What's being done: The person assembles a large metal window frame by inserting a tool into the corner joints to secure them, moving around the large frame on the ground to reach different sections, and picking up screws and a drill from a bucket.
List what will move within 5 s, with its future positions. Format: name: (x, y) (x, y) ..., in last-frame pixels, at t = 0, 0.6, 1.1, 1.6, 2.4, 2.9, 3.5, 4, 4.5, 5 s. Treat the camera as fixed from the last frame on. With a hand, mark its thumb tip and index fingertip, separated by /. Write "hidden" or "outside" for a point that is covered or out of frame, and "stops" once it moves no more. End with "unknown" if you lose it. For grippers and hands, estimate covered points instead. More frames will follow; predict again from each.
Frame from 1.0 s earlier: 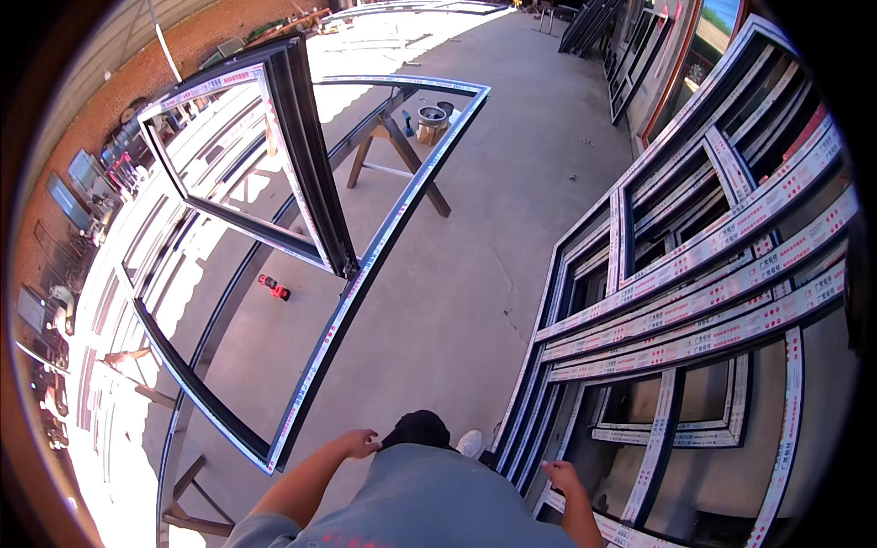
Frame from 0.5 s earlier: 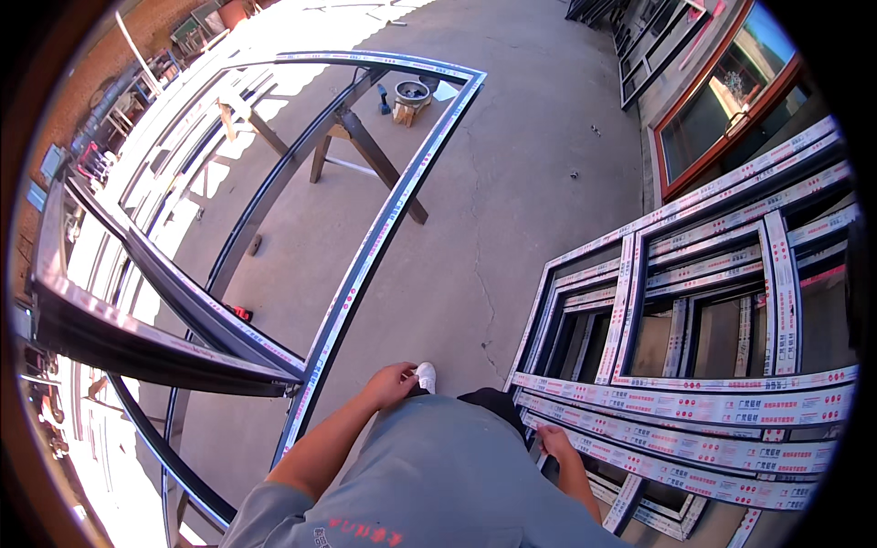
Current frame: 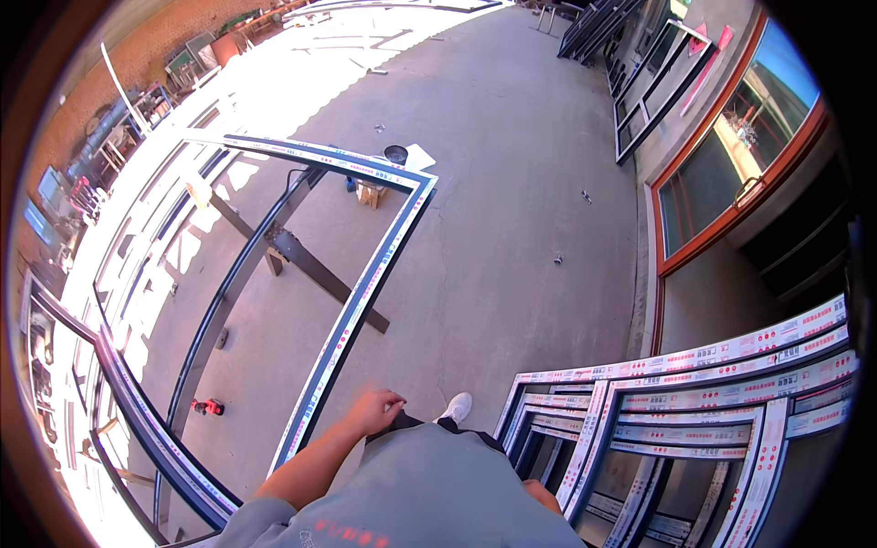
metal tool with teal T-handle: hidden hidden hidden (507, 109) (374, 173) stops
left hand: (400, 405)/(402, 402) (464, 208)/(463, 209) (432, 159)/(429, 165) (427, 150)/(424, 155) (398, 165)/(392, 173) (403, 166)/(396, 173) (402, 164)/(396, 170) (402, 165)/(396, 172) (401, 164)/(396, 170) (382, 157)/(391, 158)
right hand: (515, 478)/(515, 486) (561, 298)/(564, 301) (569, 222)/(572, 227) (500, 113)/(503, 117) (381, 173)/(379, 174) (390, 159)/(389, 159) (391, 171)/(392, 172) (396, 167)/(396, 166) (394, 172)/(394, 171) (393, 151)/(394, 150)

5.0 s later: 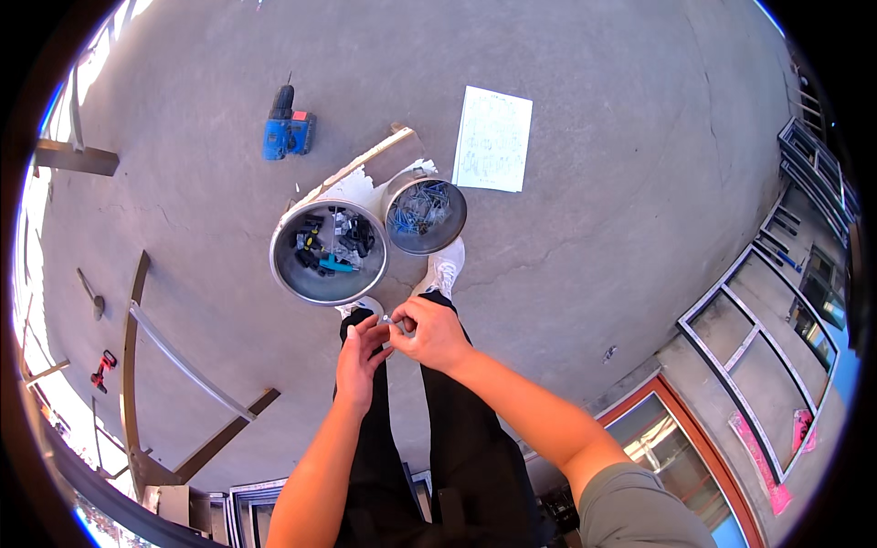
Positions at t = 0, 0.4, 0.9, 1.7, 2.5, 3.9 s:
blue cordless drill: (286, 127) (286, 127) (286, 127) (286, 127) (234, 149) outside
handful of screws: (388, 321) hidden hidden (273, 350) hidden hidden
left hand: (350, 327)/(379, 324) (350, 326)/(360, 347) (354, 338)/(366, 358) (256, 336)/(277, 342) (335, 430)/(346, 413) outside
right hand: (395, 323)/(402, 316) (411, 234)/(416, 230) (409, 232)/(414, 223) (265, 195)/(285, 177) (254, 150)/(260, 100) outside

